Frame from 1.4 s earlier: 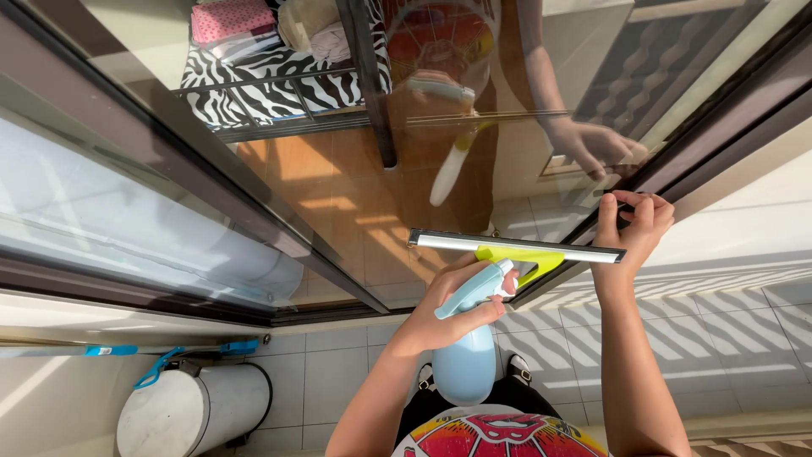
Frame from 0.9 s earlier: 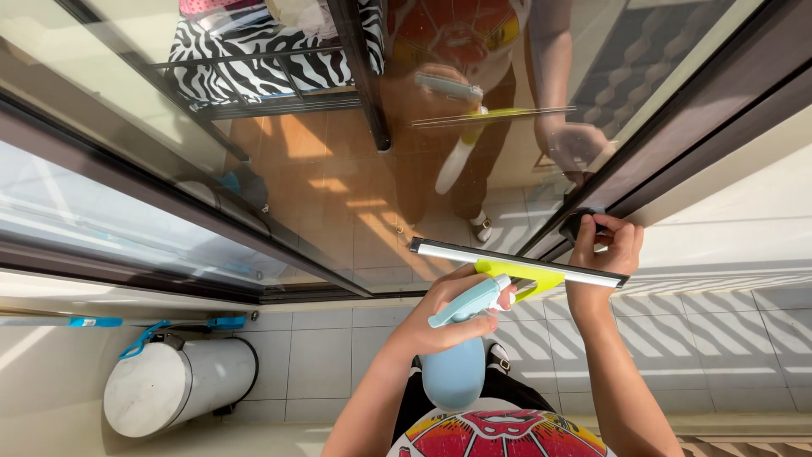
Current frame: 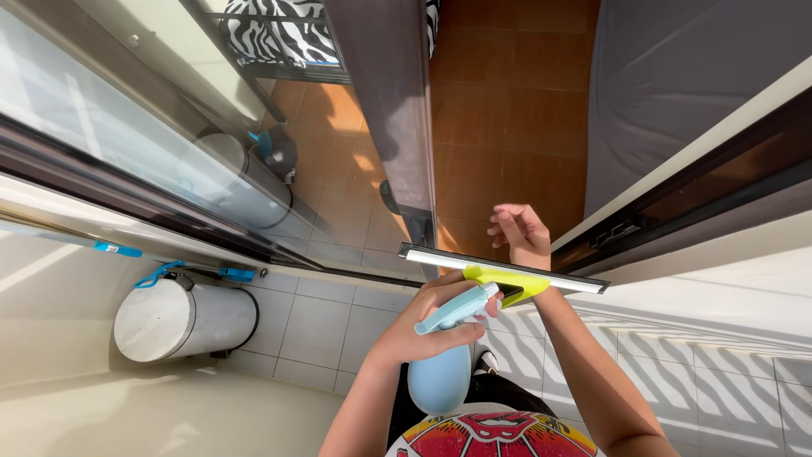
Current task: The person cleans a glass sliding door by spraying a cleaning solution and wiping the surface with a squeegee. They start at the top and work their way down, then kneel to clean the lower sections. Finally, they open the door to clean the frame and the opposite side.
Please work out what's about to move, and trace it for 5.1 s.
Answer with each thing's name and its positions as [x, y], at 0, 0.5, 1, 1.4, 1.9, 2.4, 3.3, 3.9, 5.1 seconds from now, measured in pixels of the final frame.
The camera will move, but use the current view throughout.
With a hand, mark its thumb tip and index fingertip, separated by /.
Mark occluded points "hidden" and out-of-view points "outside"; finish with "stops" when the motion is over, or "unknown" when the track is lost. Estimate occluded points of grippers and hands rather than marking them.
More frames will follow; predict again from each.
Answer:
light blue spray bottle: [441, 358] [467, 276] [427, 208] [396, 126] [367, 70] [382, 91] [470, 117] [451, 15] outside
lime green squeegee: [505, 279] [501, 192] [431, 132] [386, 81] [333, 36] [335, 68] [428, 113] outside outside
dark-framed glass sliding door: [285, 146] [194, 119] [194, 119] [175, 137] [214, 190] [266, 182] [406, 187] [382, 125] [382, 125]
left hand: [479, 333]/[489, 313] [487, 241]/[492, 222] [428, 164]/[428, 155] [389, 100]/[387, 89] [352, 56]/[342, 44] [359, 81]/[347, 75] [448, 109]/[435, 118] [423, 7]/[408, 6] outside
right hand: [505, 213]/[498, 211] [509, 219]/[501, 217] [409, 134]/[400, 131] [293, 177]/[273, 173] [347, 205]/[311, 192] [413, 190]/[376, 184] [507, 189]/[475, 189] [428, 3]/[418, 6] outside

